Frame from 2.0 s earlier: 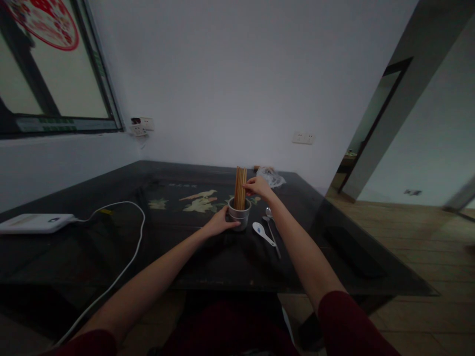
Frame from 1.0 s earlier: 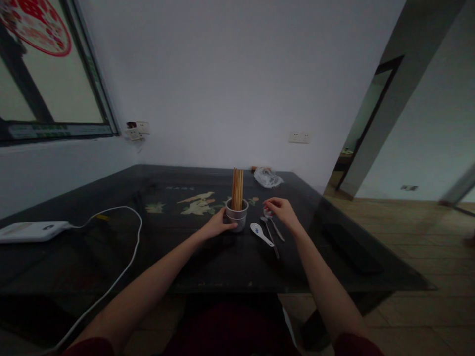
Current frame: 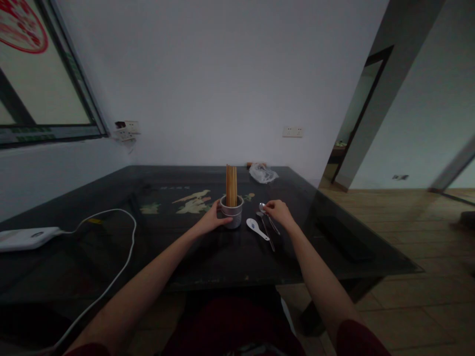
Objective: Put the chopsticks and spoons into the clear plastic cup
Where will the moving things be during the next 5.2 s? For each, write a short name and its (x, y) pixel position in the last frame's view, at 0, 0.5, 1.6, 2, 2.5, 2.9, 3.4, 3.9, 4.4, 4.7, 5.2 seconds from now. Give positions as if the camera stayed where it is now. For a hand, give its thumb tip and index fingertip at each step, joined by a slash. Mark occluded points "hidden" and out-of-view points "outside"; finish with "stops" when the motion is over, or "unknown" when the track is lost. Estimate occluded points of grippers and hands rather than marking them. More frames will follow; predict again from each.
metal spoon: (265, 228) (265, 228) (265, 228) (267, 234) (267, 234) (267, 232) (270, 214) (275, 194) (251, 176) (233, 174) (224, 182)
metal spoon: (269, 218) (267, 212) (267, 207) (274, 216) (274, 216) (273, 217) (272, 217) (272, 217) (271, 216) stops
left hand: (232, 219)/(226, 199) (220, 202)/(219, 192) (266, 219)/(266, 217) (262, 216)/(260, 217) (265, 218)/(262, 214) (265, 220)/(261, 215) (271, 206)/(267, 209) (278, 185)/(276, 192) (252, 167)/(250, 175) (235, 165)/(234, 171) (224, 171)/(223, 176)
right hand: (264, 208)/(264, 210) (263, 216)/(266, 215) (265, 218)/(264, 218) (268, 216)/(270, 215) (271, 213)/(274, 214) (270, 216)/(274, 213) (269, 219)/(273, 215) (268, 216)/(273, 213) (269, 210)/(272, 211) (266, 200)/(265, 200) (245, 199)/(246, 192)

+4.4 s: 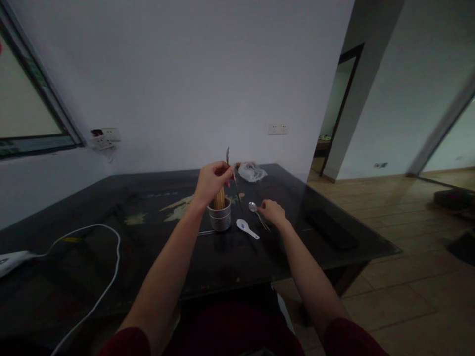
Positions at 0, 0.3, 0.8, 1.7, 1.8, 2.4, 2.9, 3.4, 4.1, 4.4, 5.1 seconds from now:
metal spoon: (234, 177) (215, 175) (207, 184) (211, 192) (212, 193) (211, 194) stops
left hand: (234, 168)/(233, 176) (217, 167)/(217, 173) (208, 173)/(207, 178) (214, 187)/(212, 191) (214, 187)/(212, 192) (213, 189)/(211, 195) (214, 192)/(210, 197) (214, 192)/(209, 199) (214, 194)/(208, 201) stops
right hand: (258, 209)/(262, 209) (253, 198)/(254, 199) (232, 200)/(233, 193) (221, 226)/(220, 202) (221, 225)/(221, 203) (221, 224)/(222, 209) stops

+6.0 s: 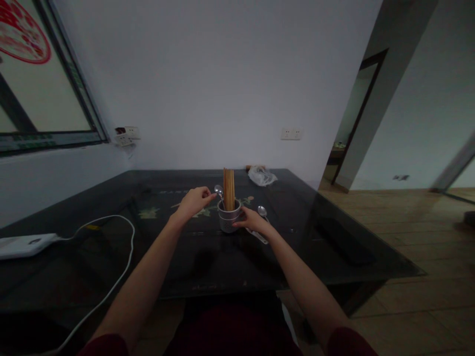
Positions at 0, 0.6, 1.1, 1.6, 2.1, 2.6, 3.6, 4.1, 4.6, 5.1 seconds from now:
metal spoon: (265, 216) (265, 216) (265, 216) (267, 221) (264, 216) (264, 214) (258, 188) (232, 192) (229, 197) (229, 200)
left hand: (217, 195)/(211, 200) (217, 198)/(213, 210) (226, 210)/(221, 218) (239, 230)/(232, 236) (244, 237)/(237, 243) (244, 238)/(237, 243) (217, 204)/(217, 201) (233, 226)/(224, 205) (233, 224)/(227, 209) (233, 225)/(227, 209)
right hand: (233, 226)/(235, 211) (245, 216)/(246, 205) (260, 207)/(258, 206) (266, 216)/(270, 215) (266, 218)/(269, 216) (266, 213)/(266, 211) (262, 186)/(263, 188) (234, 188)/(237, 188) (231, 196)/(235, 201) (231, 200)/(234, 203)

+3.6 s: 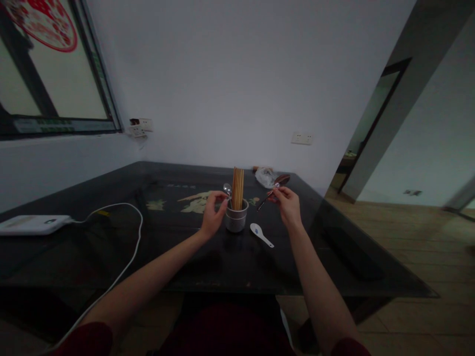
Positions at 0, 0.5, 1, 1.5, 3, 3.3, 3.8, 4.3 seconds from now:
metal spoon: (273, 191) (245, 192) (240, 196) stops
left hand: (226, 203)/(227, 200) (240, 226)/(231, 204) (239, 224)/(234, 208) (239, 224)/(234, 208) (239, 225)/(234, 209) (239, 225)/(233, 209) (239, 226)/(233, 207) (238, 223)/(232, 205)
right hand: (273, 189)/(274, 191) (244, 188)/(247, 188) (240, 196)/(243, 201) (239, 200)/(241, 202) (254, 192)/(252, 197) (263, 203)/(262, 209) (263, 212)/(263, 217) (262, 214)/(262, 219)

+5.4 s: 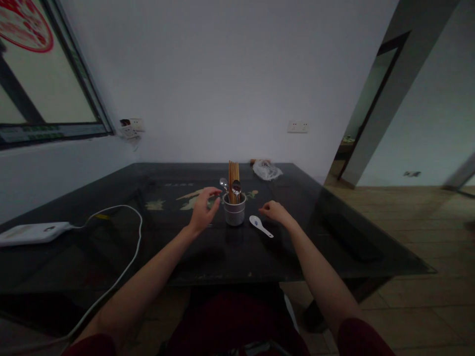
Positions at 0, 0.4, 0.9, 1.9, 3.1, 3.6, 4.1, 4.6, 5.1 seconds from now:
white ceramic soup spoon: (260, 225) (260, 225) (261, 226) (266, 212) (246, 192) (229, 183) (232, 191) (234, 194) (235, 199)
left hand: (218, 197)/(219, 191) (258, 218)/(257, 217) (260, 226)/(256, 231) (264, 220)/(264, 220) (244, 192)/(240, 204) (228, 185)/(227, 193) (231, 195)/(230, 200) stops
right hand: (260, 210)/(263, 214) (260, 216)/(265, 222) (258, 222)/(268, 230) (264, 213)/(269, 218) (259, 195)/(258, 202) (247, 211)/(248, 200) (238, 216)/(241, 200) (235, 218)/(239, 197) (235, 216)/(239, 197)

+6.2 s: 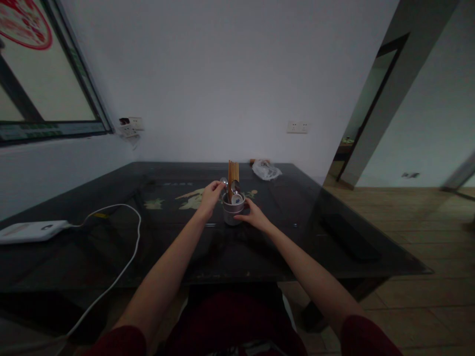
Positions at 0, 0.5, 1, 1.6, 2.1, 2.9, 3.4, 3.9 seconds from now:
clear plastic cup: (234, 210) (232, 209) (233, 209) (241, 207) (254, 205) (282, 204) stops
bunch of wooden chopsticks: (233, 175) (233, 175) (233, 175) (238, 175) (250, 173) (279, 174) stops
metal spoon: (225, 185) (225, 185) (224, 186) (230, 184) (243, 182) (272, 182) stops
metal spoon: (235, 187) (235, 187) (235, 187) (243, 186) (255, 183) (281, 183) stops
white ceramic soup spoon: (237, 199) (237, 199) (237, 198) (245, 197) (258, 195) (287, 194) stops
left hand: (225, 184)/(226, 187) (219, 193)/(221, 192) (223, 196)/(227, 195) (229, 198)/(231, 200) (247, 212)/(252, 203) (274, 218)/(276, 202) (270, 221)/(275, 204) (271, 221)/(273, 205)
right hand: (234, 218)/(237, 199) (234, 219)/(240, 197) (230, 220)/(236, 201) (236, 216)/(244, 198) (249, 214)/(255, 197) (278, 212)/(279, 198) stops

